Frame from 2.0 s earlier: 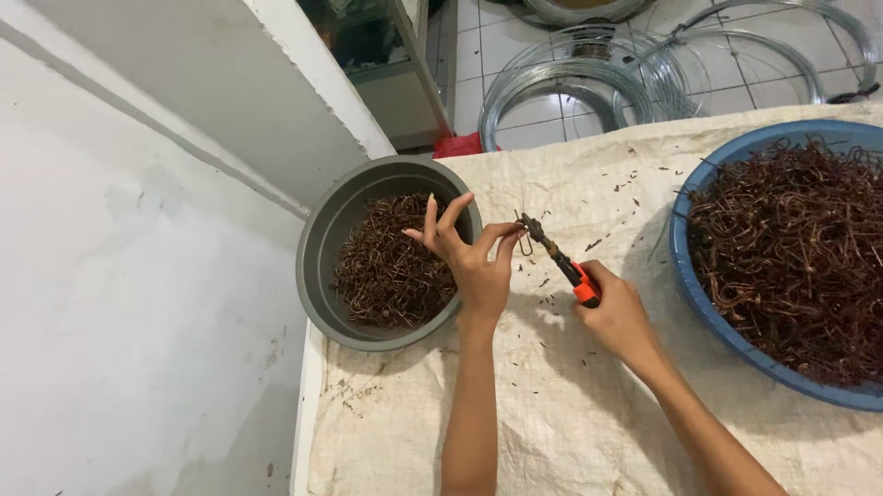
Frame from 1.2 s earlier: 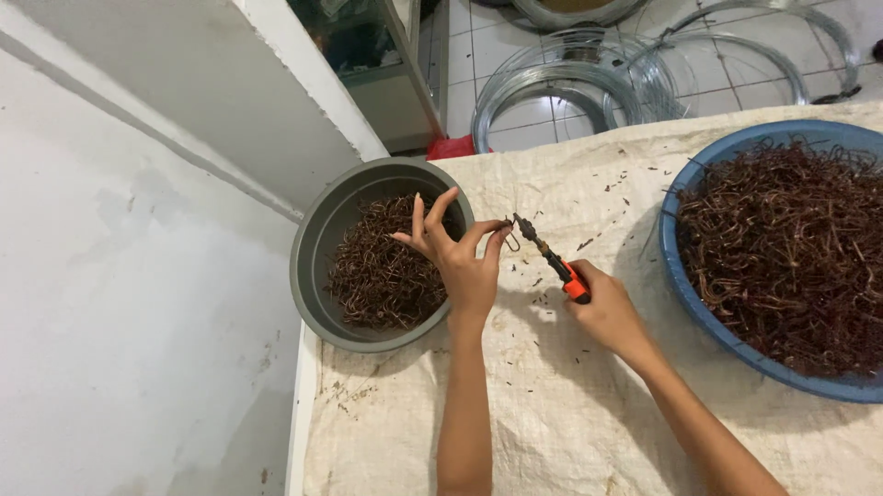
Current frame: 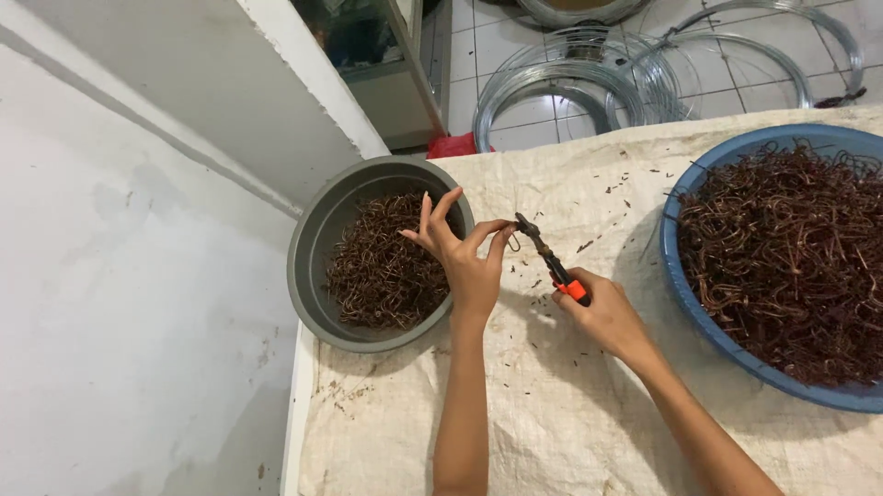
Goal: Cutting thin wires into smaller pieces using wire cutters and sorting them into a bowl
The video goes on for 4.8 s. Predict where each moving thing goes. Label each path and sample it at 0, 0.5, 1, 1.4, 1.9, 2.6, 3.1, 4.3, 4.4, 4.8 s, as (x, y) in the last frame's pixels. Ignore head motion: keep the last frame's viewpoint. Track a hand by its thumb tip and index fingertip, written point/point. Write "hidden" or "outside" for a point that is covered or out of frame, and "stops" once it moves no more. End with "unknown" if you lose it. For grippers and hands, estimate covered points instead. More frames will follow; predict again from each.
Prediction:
orange and black wire cutters: (556, 269) (554, 270) (548, 271) (550, 273) (552, 270) (574, 257) (579, 254) (575, 294) stops
small bent rusty wire piece: (513, 234) (513, 234) (505, 235) (508, 235) (511, 233) (520, 232) (523, 241) (709, 221) hidden hidden
left hand: (515, 222)/(507, 224) (513, 224)/(504, 227) (505, 223)/(495, 227) (508, 222)/(500, 227) (509, 222)/(501, 223) (519, 243)/(511, 233) (520, 238)/(510, 240) (708, 256)/(716, 232) (735, 261)/(750, 234) (694, 286)/(704, 249)
right hand: (554, 298)/(553, 286) (554, 297)/(552, 281) (546, 300)/(552, 285) (551, 304)/(557, 284) (556, 309)/(554, 295) (578, 292)/(586, 277) (581, 306)/(594, 286) (785, 251)/(796, 259) (842, 253)/(852, 264) (809, 264)/(856, 248)

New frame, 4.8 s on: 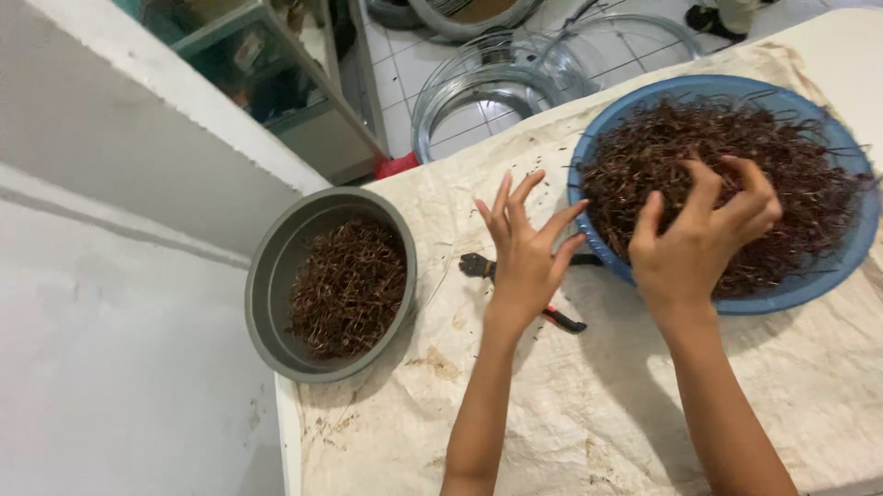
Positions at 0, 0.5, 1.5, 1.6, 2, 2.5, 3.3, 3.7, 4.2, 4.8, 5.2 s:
left hand: (585, 238)/(583, 204) (373, 274)/(359, 260) (340, 309)/(322, 301) (340, 305)/(327, 302) (328, 302)/(322, 304) (308, 296)/(301, 303) (313, 296)/(307, 299) (313, 300)/(308, 302) (349, 323)/(334, 320) (313, 321)/(306, 317) (310, 326)/(302, 316)
right hand: (661, 194)/(687, 172) (440, 255)/(433, 235) (362, 284)/(336, 275) (360, 283)/(337, 274) (343, 285)/(330, 279) (336, 279)/(325, 270) (365, 288)/(359, 286) (360, 298)/(349, 290) (364, 295)/(356, 287) (350, 294)/(346, 281) (334, 304)/(335, 292)

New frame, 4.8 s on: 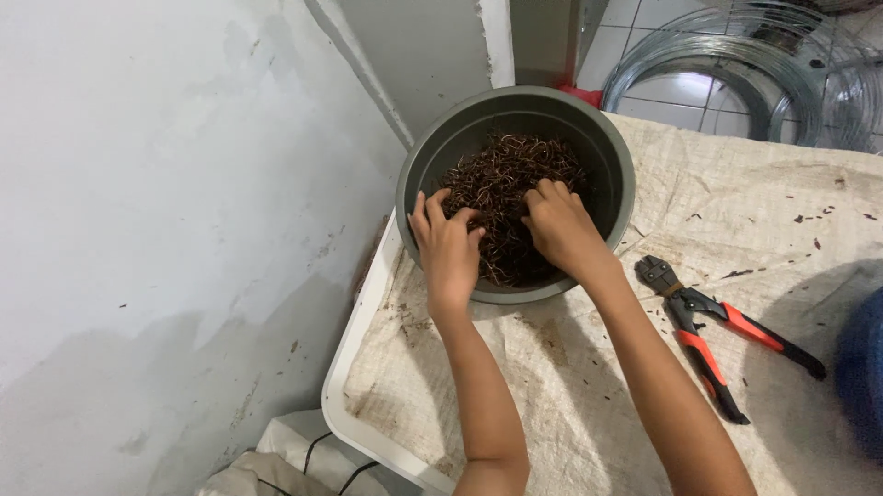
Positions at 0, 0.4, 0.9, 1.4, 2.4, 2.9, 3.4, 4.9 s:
left hand: (483, 227)/(477, 218) (482, 232)/(479, 216) (511, 224)/(507, 217) (466, 227)/(461, 217) (468, 216)/(460, 212) (457, 214)/(458, 210) (466, 220)/(464, 214) (579, 212)/(569, 212)
right hand: (526, 221)/(530, 205) (513, 223)/(519, 212) (515, 215)/(518, 211) (511, 236)/(512, 222) (483, 260)/(486, 244) (487, 240)/(487, 234) (497, 208)/(500, 208) (618, 220)/(618, 210)

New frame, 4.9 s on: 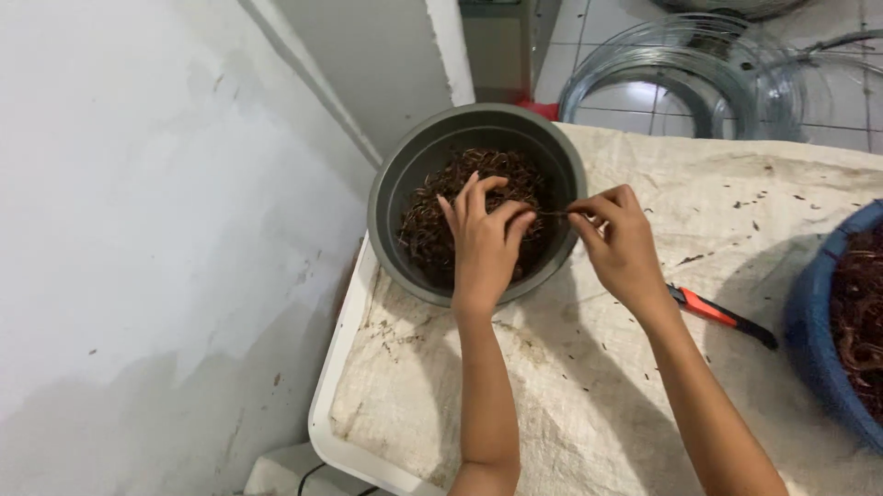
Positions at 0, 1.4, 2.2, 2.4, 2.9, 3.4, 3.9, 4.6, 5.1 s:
orange and black wire cutters: (679, 299) (666, 302) (686, 277) (683, 276) (684, 271) (680, 271) (680, 269) (677, 261) (697, 267)
small bent rusty wire piece: (552, 212) (673, 235) (651, 238) (653, 243) (660, 243) (658, 246) (649, 239) (650, 236) (687, 224)
left hand: (534, 210)/(527, 212) (664, 244)/(653, 240) (650, 239)/(638, 241) (652, 245)/(640, 245) (659, 249)/(648, 249) (657, 249)/(644, 253) (646, 245)/(635, 247) (648, 244)/(637, 245) (690, 232)/(677, 227)
right hand: (572, 216)/(571, 207) (681, 323)/(708, 301) (689, 324)/(721, 277) (685, 323)/(718, 276) (694, 321)/(715, 270) (688, 304)/(708, 268) (690, 301)/(705, 256) (686, 296)/(701, 268) (688, 299)/(686, 290)

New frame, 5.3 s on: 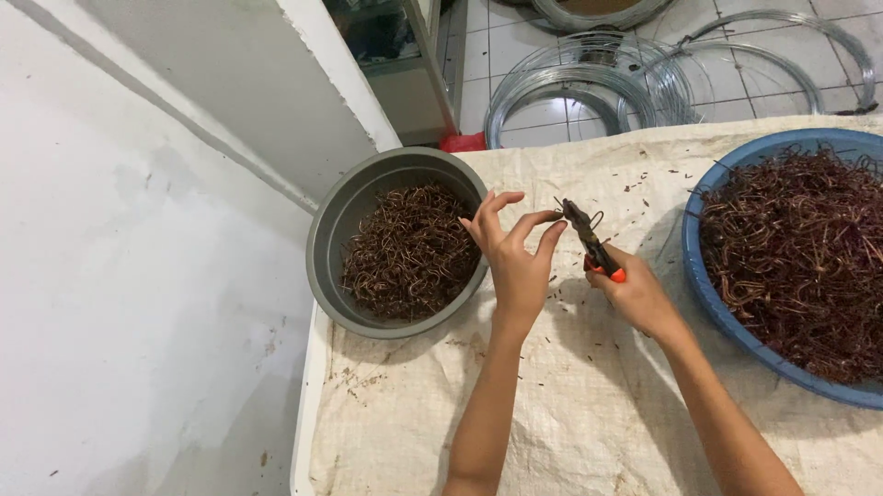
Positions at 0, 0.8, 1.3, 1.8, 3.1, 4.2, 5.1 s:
orange and black wire cutters: (595, 248) (586, 254) (582, 257) (572, 264) (570, 266) (586, 250) (598, 264)
small bent rusty wire piece: (574, 216) (553, 220) (547, 224) (530, 235) (527, 236) (526, 250) (568, 238)
left hand: (565, 221)/(553, 221) (545, 223)/(538, 223) (538, 228)/(531, 228) (525, 237)/(515, 235) (520, 237)/(512, 237) (533, 256)/(527, 248) (570, 255)/(560, 247)
right hand: (590, 281)/(590, 274) (582, 281)/(581, 272) (579, 284)/(578, 271) (572, 291)/(571, 273) (579, 297)/(571, 278) (590, 264)/(605, 242) (565, 247)/(554, 245)

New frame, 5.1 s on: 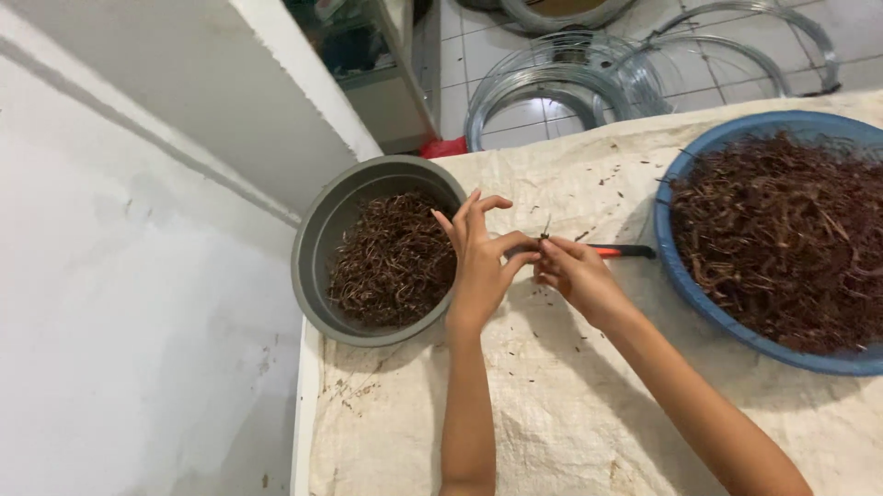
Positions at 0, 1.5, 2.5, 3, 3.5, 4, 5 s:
left hand: (545, 255)/(534, 247) (381, 289)/(367, 281) (378, 277)/(370, 277) (359, 266)/(354, 267) (380, 261)/(374, 258) (388, 258)/(383, 259) (386, 249)/(384, 245)
right hand: (543, 246)/(532, 245) (408, 270)/(401, 261) (415, 270)/(401, 260) (397, 257)/(392, 249) (394, 258)/(390, 251) (398, 256)/(395, 250) (397, 250)/(394, 239)

